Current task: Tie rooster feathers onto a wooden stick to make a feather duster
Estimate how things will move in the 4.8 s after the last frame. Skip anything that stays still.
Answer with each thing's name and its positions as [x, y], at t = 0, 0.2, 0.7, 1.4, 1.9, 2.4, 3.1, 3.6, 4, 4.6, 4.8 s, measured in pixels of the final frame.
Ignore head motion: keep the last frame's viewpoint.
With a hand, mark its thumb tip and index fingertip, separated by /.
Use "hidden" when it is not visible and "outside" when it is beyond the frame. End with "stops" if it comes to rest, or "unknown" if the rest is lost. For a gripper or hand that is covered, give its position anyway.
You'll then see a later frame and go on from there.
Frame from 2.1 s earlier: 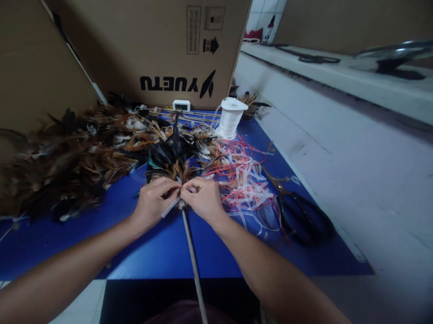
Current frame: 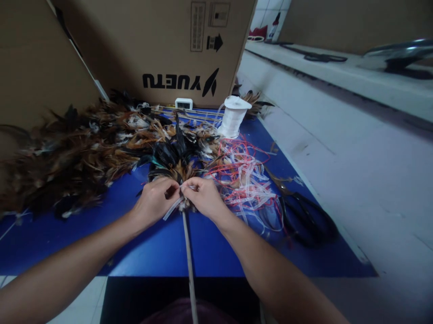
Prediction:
right hand: [183, 189]/[180, 190] [184, 189]/[180, 190] [189, 190]/[187, 192] [191, 190]/[188, 190] [190, 188]/[187, 190] [188, 187]/[185, 185] [190, 183]/[185, 176] [185, 184]/[183, 184] stops

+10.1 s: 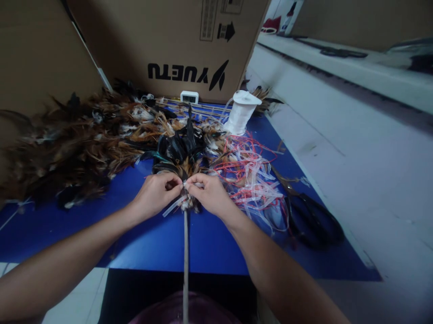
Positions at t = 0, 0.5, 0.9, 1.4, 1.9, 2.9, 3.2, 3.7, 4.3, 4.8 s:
left hand: [181, 187]/[182, 188] [181, 188]/[183, 189] [181, 190]/[181, 192] [183, 190]/[182, 192] [185, 190]/[183, 191] [188, 188]/[188, 185] [186, 184]/[185, 185] [188, 182]/[185, 184] [187, 176]/[183, 179] [188, 183]/[185, 182]
right hand: [187, 186]/[185, 187] [187, 188]/[184, 188] [192, 186]/[191, 186] [195, 189]/[193, 190] [196, 188]/[193, 190] [194, 183]/[192, 183] [194, 189]/[191, 182] [191, 189]/[191, 184] [195, 184]/[194, 188] [193, 186]/[193, 191]

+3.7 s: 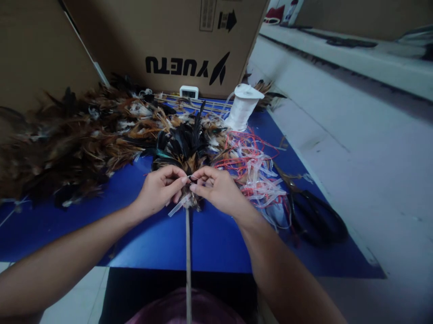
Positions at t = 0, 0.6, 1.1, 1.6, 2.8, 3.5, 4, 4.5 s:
left hand: [188, 179]/[185, 182] [187, 173]/[183, 177] [188, 181]/[185, 180] [188, 187]/[190, 187] [191, 186]/[188, 188] [193, 192]/[190, 185] [190, 188]/[186, 177] [188, 185]/[193, 184]

